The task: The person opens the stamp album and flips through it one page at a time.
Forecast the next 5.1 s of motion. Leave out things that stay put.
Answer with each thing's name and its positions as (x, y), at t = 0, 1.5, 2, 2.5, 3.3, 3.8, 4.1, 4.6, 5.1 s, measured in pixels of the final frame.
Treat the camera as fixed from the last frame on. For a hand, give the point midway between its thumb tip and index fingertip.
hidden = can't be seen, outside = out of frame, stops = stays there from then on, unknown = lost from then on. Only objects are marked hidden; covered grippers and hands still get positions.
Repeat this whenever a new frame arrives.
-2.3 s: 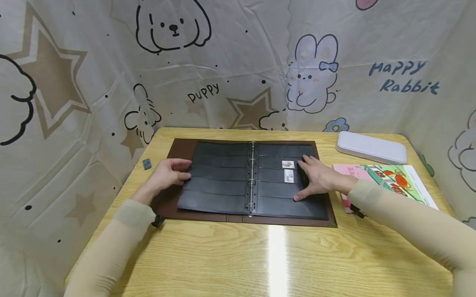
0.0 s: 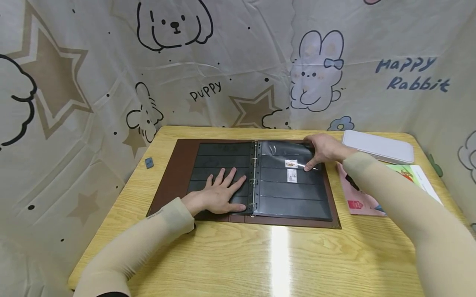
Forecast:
black album page with two white stamps: (290, 177) (291, 174) (289, 167) (284, 163) (273, 164) (260, 168) (247, 163) (233, 159) (221, 163)
right hand: (302, 155) (315, 162) (307, 145) (293, 133) (275, 130) (265, 137) (275, 143) (294, 161) (300, 166)

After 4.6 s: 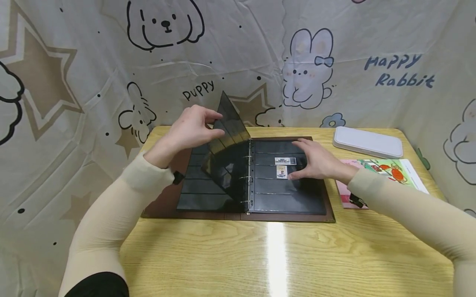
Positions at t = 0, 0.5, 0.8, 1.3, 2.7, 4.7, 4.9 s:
black album page with two white stamps: (227, 157) (216, 161) (214, 168) (214, 173) stops
black album page with wide and yellow stamps: (286, 176) (286, 176) (286, 176) (286, 176) (286, 176) (285, 169) (284, 166)
left hand: (224, 125) (200, 140) (192, 154) (191, 168) (235, 186) unknown

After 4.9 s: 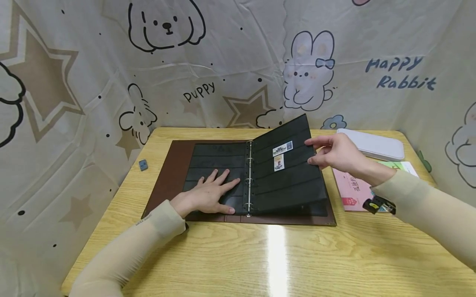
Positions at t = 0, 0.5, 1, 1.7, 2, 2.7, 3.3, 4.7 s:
black album page with wide and yellow stamps: (285, 167) (282, 164) (274, 161) (261, 166) (254, 164) (236, 157) (214, 167) (216, 177)
right hand: (304, 153) (294, 139) (281, 129) (264, 128) (263, 131) (290, 161) (293, 173) unknown

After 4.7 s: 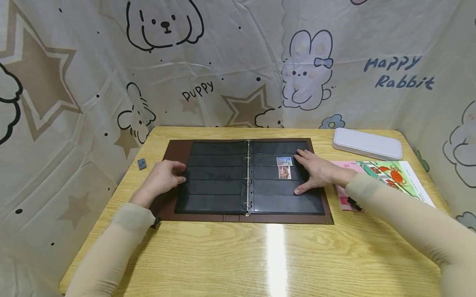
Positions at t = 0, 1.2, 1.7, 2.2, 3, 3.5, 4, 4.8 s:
black album page with blue and red stamps: (285, 177) (285, 177) (285, 177) (285, 177) (284, 176) (284, 173) (284, 172) (276, 161)
left hand: (188, 172) (241, 189) unknown

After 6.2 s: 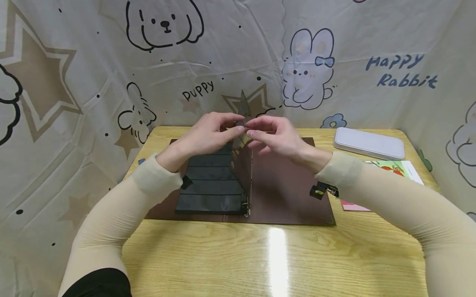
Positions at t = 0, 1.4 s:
black album page with blue and red stamps: (242, 158) (213, 163)
left hand: (244, 125) (198, 141)
right hand: (247, 131) (286, 185)

